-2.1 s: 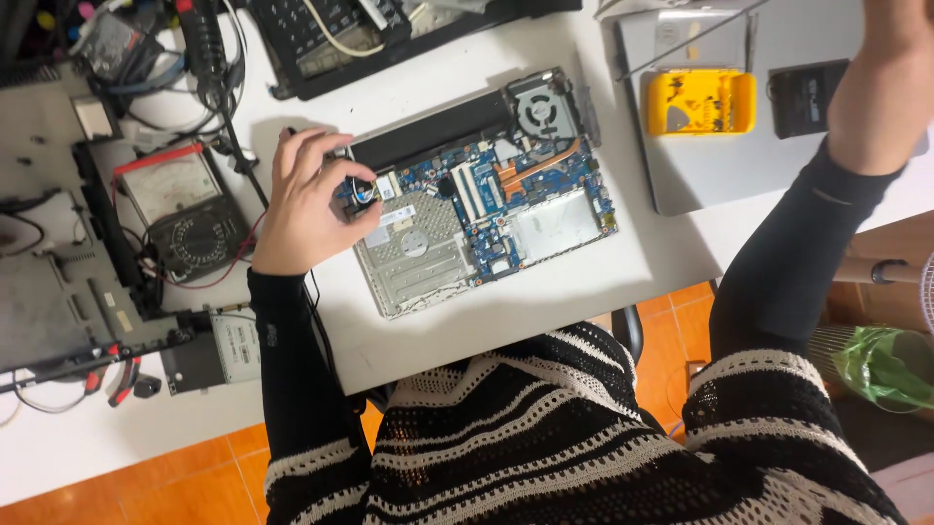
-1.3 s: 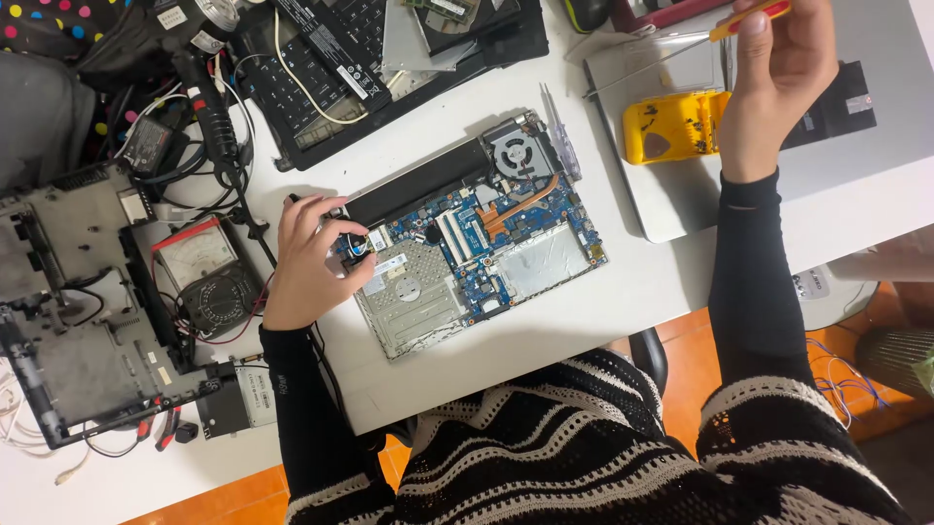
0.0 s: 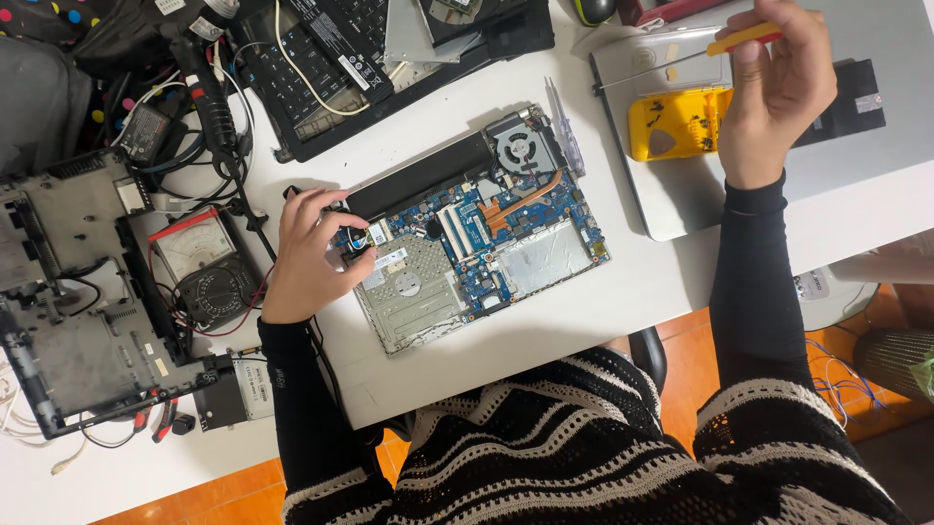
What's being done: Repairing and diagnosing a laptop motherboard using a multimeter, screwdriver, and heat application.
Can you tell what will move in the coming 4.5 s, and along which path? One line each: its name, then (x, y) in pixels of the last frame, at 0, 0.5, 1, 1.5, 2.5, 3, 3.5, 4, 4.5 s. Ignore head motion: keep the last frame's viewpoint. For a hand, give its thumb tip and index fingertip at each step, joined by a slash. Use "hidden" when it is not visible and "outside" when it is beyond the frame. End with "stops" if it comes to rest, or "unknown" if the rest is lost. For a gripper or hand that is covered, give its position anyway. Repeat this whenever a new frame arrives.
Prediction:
yellow-handled screwdriver: (703, 52) (697, 60) (695, 58) (743, 31) (677, 60) (677, 61) (668, 53) (684, 43) (695, 41)
left hand: (371, 254)/(361, 230) (373, 254)/(361, 231) (373, 253)/(361, 229) (374, 253)/(363, 231) (385, 256)/(368, 237) (381, 256)/(363, 236) (419, 184)/(414, 175) (572, 104)/(571, 81) (561, 95)/(563, 90)
right hand: (741, 34)/(758, 6) (733, 45)/(744, 23) (731, 41)/(741, 20) (793, 23)/outside (706, 40)/(720, 14) (708, 47)/(729, 8) (692, 36)/(708, 7) (713, 22)/outside (719, 18)/outside

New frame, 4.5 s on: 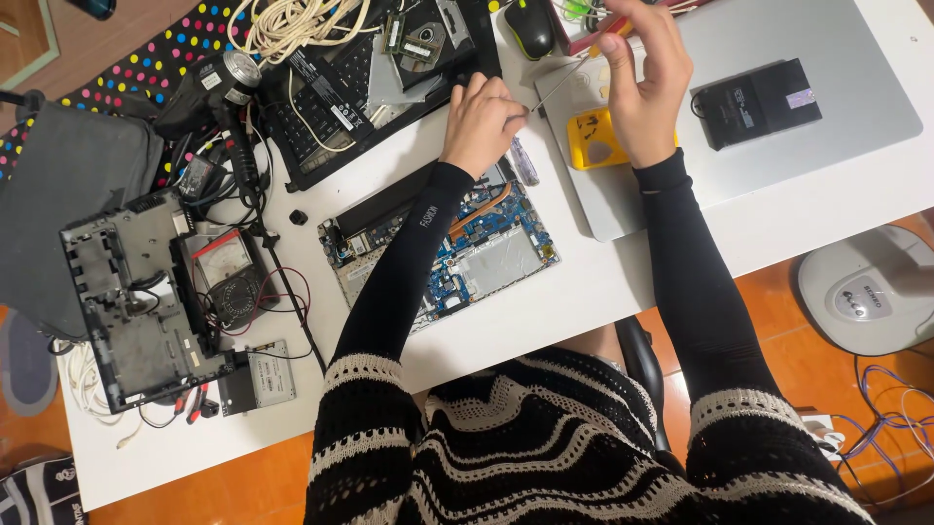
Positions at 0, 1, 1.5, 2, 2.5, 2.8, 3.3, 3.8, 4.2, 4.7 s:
yellow-handled screwdriver: (587, 57) (594, 73) (625, 76) (611, 100) (522, 126) (506, 130) (516, 134) (530, 140) (550, 133) (553, 129)
small wireless card with white label: (358, 244) (358, 244) (358, 244) (358, 244) (358, 244) (358, 244) (358, 244) (358, 244) (357, 239) (345, 227)
left hand: (521, 121)/(523, 116) (450, 461)/(457, 429) (376, 435)/(399, 412) (310, 244)/(301, 224) (366, 261)/(347, 236) (365, 255)/(349, 240) (364, 253)/(347, 241) (364, 255)/(349, 240) (362, 254)/(348, 238) (347, 242)/(348, 229)
right hand: (600, 35)/(609, 7) (620, 58)/(624, 35) (662, 70)/(648, 60) (666, 87)/(638, 82) (555, 108)/(550, 126) (550, 108)/(538, 108) (556, 110)/(546, 111) (602, 108)/(592, 111) (652, 179)/(642, 181) (695, 179)/(685, 181)

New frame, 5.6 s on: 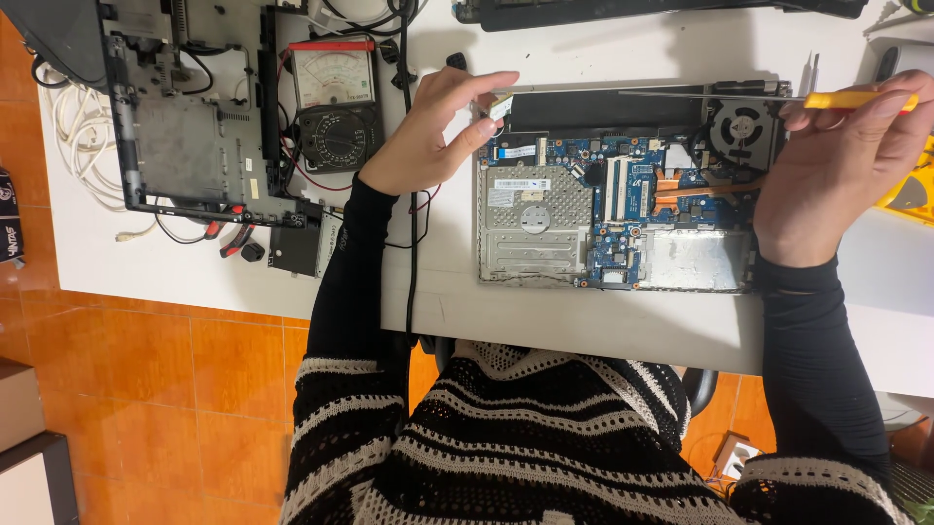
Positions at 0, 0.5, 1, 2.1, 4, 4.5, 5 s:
yellow-handled screwdriver: (792, 99) (799, 99) (802, 97) (682, 149) (624, 181) stops
small wireless card with white label: (501, 108) (537, 160) (535, 161) (487, 52) (496, 109) (543, 154) (537, 165)
left hand: (493, 129)/(514, 85) (515, 175)/(525, 135) (510, 173)/(497, 158) (467, 68)/(467, 60) (486, 124)/(462, 90) (511, 137)/(518, 104) (526, 180)/(514, 161)
right hand: outside/(928, 276) outside/(930, 273) (929, 149)/(914, 155) (719, 156)/(724, 127) unknown

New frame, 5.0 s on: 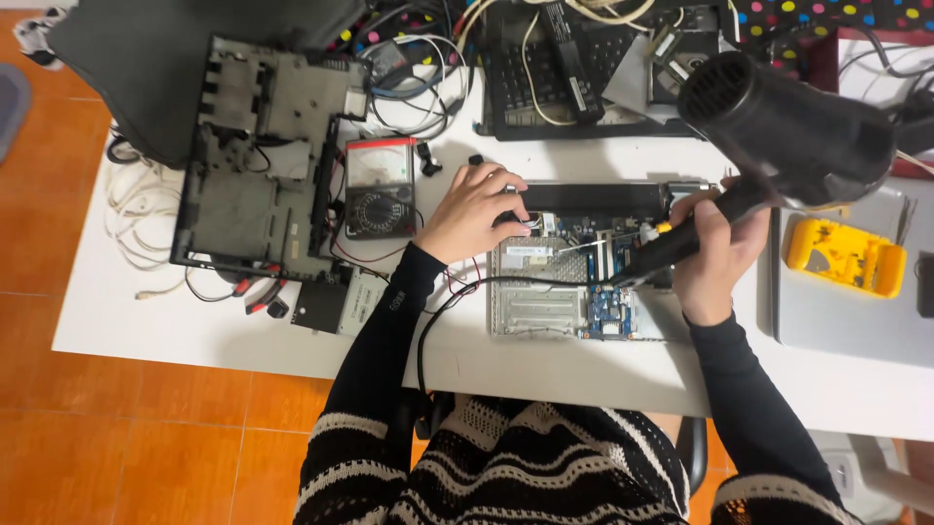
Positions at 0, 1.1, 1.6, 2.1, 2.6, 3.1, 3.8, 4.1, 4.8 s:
small wireless card with white label: (534, 222) (524, 145) (514, 146) (517, 149) (515, 144) (514, 141) (507, 137) (516, 143) (504, 148)
black hair dryer: (781, 146) (695, 161) (671, 166) (679, 167) (667, 164) (665, 167) (663, 166) (671, 160) (660, 166)
left hand: (526, 234)/(515, 220) (512, 162)/(506, 154) (504, 163)/(498, 158) (506, 166)/(500, 160) (506, 158)/(498, 151) (503, 158)/(496, 151) (495, 154)/(488, 149) (498, 161)/(499, 147) (492, 154)/(485, 149)
right hand: (706, 205)/(722, 186) (643, 237)/(677, 206) (628, 247)/(664, 209) (631, 246)/(670, 202) (631, 244)/(661, 204) (625, 247)/(656, 206) (620, 244)/(655, 207) (627, 238)/(671, 194) (623, 246)/(663, 202)

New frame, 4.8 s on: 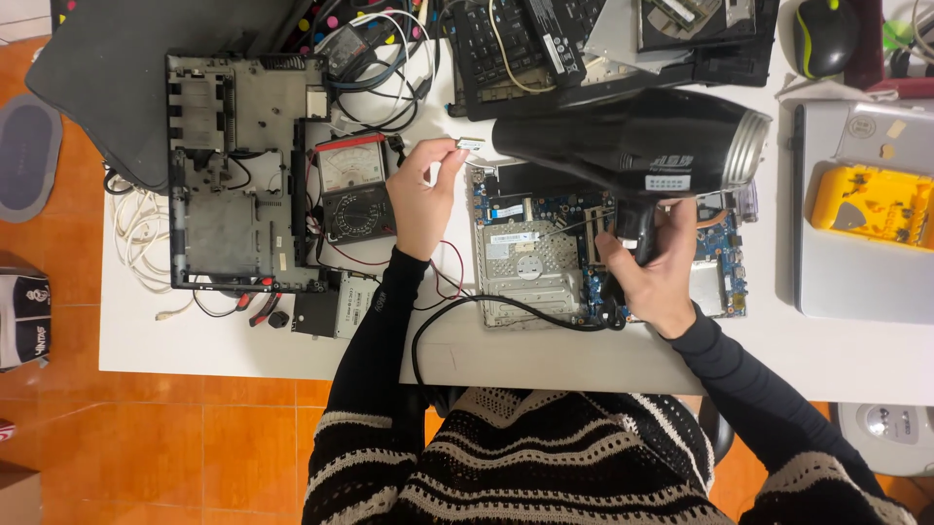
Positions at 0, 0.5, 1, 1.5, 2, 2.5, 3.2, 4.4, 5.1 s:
small wireless card with white label: (471, 143) (477, 137) (535, 212) (525, 158) (524, 159) (526, 156) (524, 151) (542, 165) (542, 165)
black hair dryer: (639, 146) (653, 138) (725, 143) (659, 203) (666, 215) (675, 230) (705, 219) hidden hidden
left hand: (460, 151)/(453, 146) (467, 156)/(463, 126) (513, 229)/(511, 199) (509, 173)/(497, 170) (505, 168)/(494, 166) (507, 167)/(493, 165) (510, 165)/(495, 162) (434, 255)/(422, 237) (401, 249)/(399, 230)
right hand: (606, 237)/(645, 186) (614, 237)/(652, 185) (669, 249)/(720, 194) (636, 294)/(672, 263) (632, 304)/(669, 260) (641, 315)/(689, 252) (660, 305)/(701, 259) unknown

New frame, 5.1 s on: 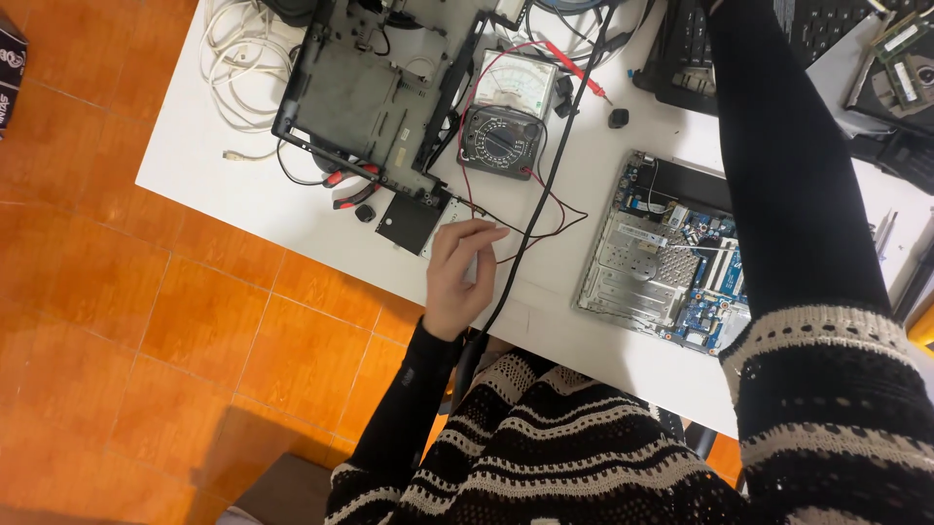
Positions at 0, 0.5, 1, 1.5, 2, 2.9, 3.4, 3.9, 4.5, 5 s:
red multimeter probe: (575, 70) (545, 91) (563, 119) (555, 98) (615, 135) (793, 243) outside (902, 375) (563, 302) (444, 266)
black multimeter probe: (455, 198) (455, 198) (455, 198) (455, 198) (455, 198) (441, 221) (452, 204) (484, 267) (449, 270) (421, 272)
left hand: (489, 248)/(504, 231) (484, 249)/(496, 242) (479, 253)/(488, 242) (485, 269)/(506, 265) (519, 298)/(544, 307) (427, 241)/(453, 218) (455, 205)/(466, 203) (478, 199)/(487, 172) (491, 244)/(430, 185) (404, 223)/(402, 215)

